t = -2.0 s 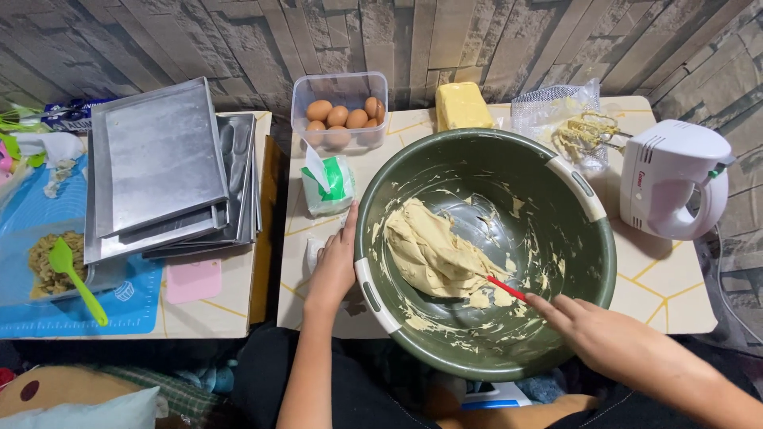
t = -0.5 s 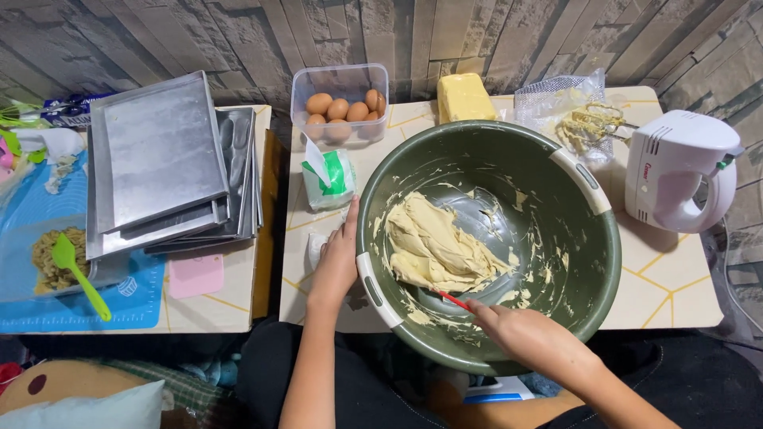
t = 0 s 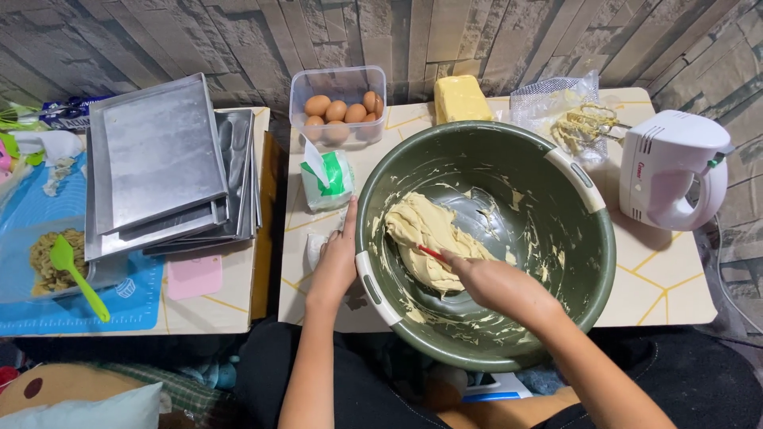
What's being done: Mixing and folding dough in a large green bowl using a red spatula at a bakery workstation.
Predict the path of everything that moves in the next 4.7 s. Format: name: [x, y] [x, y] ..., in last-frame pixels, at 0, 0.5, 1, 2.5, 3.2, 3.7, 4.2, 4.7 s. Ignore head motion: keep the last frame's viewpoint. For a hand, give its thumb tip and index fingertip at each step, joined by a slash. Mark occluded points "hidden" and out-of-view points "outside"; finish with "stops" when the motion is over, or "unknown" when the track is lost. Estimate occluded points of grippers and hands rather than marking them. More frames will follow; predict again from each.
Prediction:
red spatula: [434, 254] [447, 233] [453, 250] [514, 211] [462, 199] [447, 246] [503, 264] [517, 231]
right hand: [465, 277]/[449, 255] [479, 244]/[465, 221] [520, 266]/[478, 247] [559, 231]/[536, 212] [486, 199]/[478, 195] [502, 274]/[463, 248] [605, 298]/[539, 263] [563, 247]/[546, 234]

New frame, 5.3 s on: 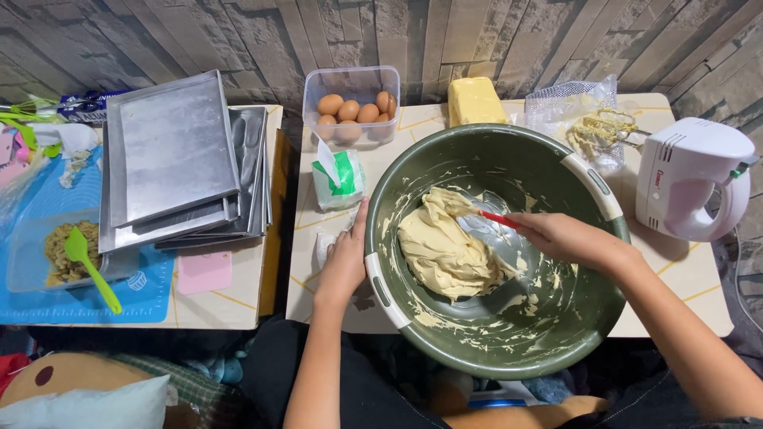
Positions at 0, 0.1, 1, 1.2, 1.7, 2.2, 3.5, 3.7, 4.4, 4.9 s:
red spatula: [484, 214] [474, 217] [525, 267] [538, 252] [516, 257] [471, 245] [525, 275] [503, 269] [531, 304] [513, 315]
right hand: [522, 230]/[509, 218] [519, 241]/[503, 223] [595, 307]/[564, 272] [608, 285]/[578, 258] [562, 289]/[546, 275] [515, 290]/[499, 265] [568, 319]/[548, 303] [545, 321]/[523, 299] [610, 335]/[576, 313] [567, 322]/[553, 329]

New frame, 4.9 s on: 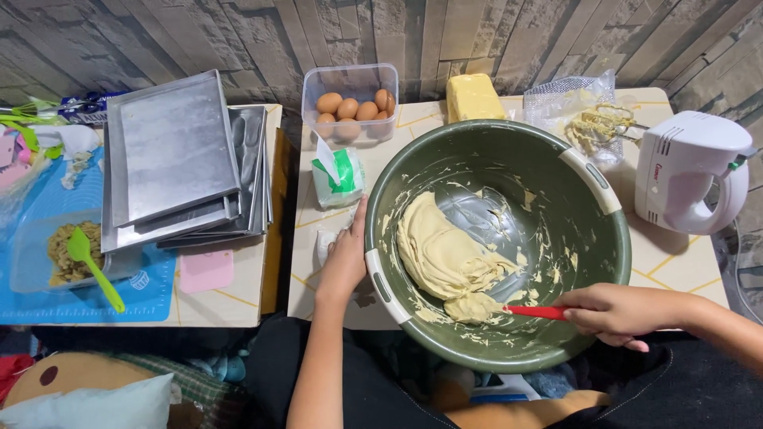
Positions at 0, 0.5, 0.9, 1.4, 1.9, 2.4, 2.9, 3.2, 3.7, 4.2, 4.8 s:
red spatula: [513, 310] [474, 290] [455, 262] [455, 242] [510, 244] [461, 228] [463, 214] [456, 224] [455, 255] [486, 221] [467, 242]
left hand: [353, 254]/[362, 195] [355, 252]/[362, 194] [363, 250]/[360, 196] [362, 249]/[360, 197] [355, 253]/[361, 195] [364, 251]/[358, 200] [367, 251]/[359, 201] [369, 250]/[359, 199] [365, 251]/[359, 201] [363, 249]/[361, 194] [358, 252]/[361, 195]
right hand: [567, 316]/[553, 323] [520, 307]/[517, 321] [504, 279]/[493, 286] [510, 259]/[490, 263] [585, 279]/[552, 266] [542, 276]/[504, 250] [494, 233]/[491, 247] [491, 251]/[489, 240] [491, 276]/[488, 269] [534, 253]/[516, 223] [506, 267]/[490, 249]

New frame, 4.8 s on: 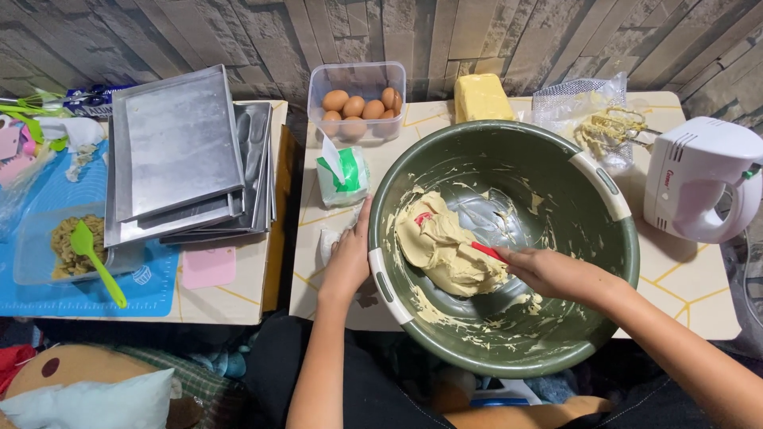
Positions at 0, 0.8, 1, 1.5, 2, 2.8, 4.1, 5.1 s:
large green bowl: [503, 249] [515, 257] [516, 256] [514, 257] [514, 260] [527, 267] [497, 269] [501, 268]
red spatula: [472, 244] [526, 242] [518, 213] [488, 213] [464, 247] [545, 223] [514, 193] [504, 201]
pale yellow dough: [448, 244] [459, 253] [457, 252] [455, 250] [455, 258] [473, 263] [463, 236] [463, 240]
left hand: [362, 252]/[366, 195] [385, 251]/[378, 200] [367, 236]/[365, 208] [380, 226]/[372, 240] [374, 223]/[375, 217] [428, 317]/[409, 284] [383, 236]/[378, 210] [384, 229]/[374, 205]
right hand: [511, 271]/[495, 252] [587, 268]/[559, 238] [567, 242]/[551, 218] [530, 227]/[516, 217] [519, 263]/[495, 254] [598, 246]/[571, 225] [557, 217]/[546, 203] [543, 222]/[531, 211]

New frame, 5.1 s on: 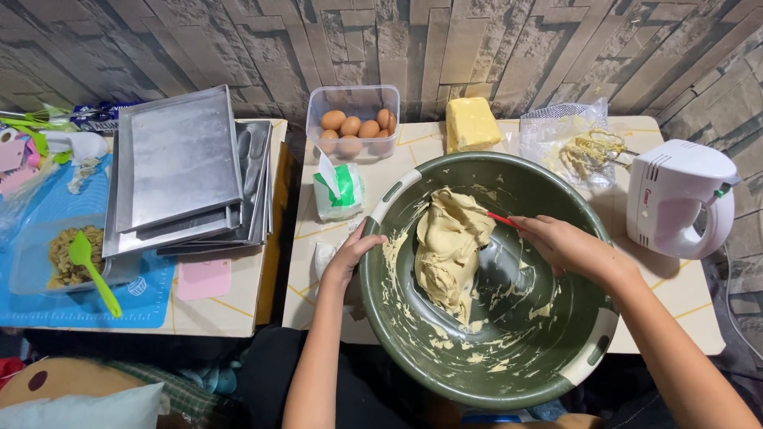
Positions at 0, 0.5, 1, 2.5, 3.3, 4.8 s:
red spatula: [490, 214] [452, 280] [471, 265] [448, 242] [443, 249] [509, 209]
right hand: [526, 234]/[515, 224] [509, 299]/[474, 281] [518, 283]/[492, 270] [482, 250]/[471, 244] [471, 250]/[463, 245] [546, 226]/[538, 217]

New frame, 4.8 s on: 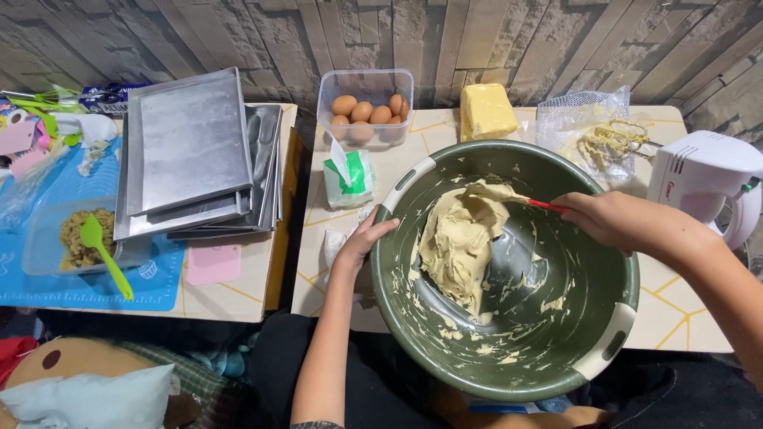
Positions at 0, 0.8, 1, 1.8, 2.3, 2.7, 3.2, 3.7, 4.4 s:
red spatula: [529, 201] [485, 219] [469, 244] [537, 272] [503, 232] [469, 267] [519, 296] [533, 239] [469, 279]
right hand: [569, 220]/[559, 210] [528, 233]/[504, 229] [517, 271]/[488, 250] [605, 310]/[574, 278] [555, 269]/[531, 244] [541, 308]/[494, 277] [595, 330]/[556, 308] [566, 249]/[567, 284] [555, 313]/[496, 287]

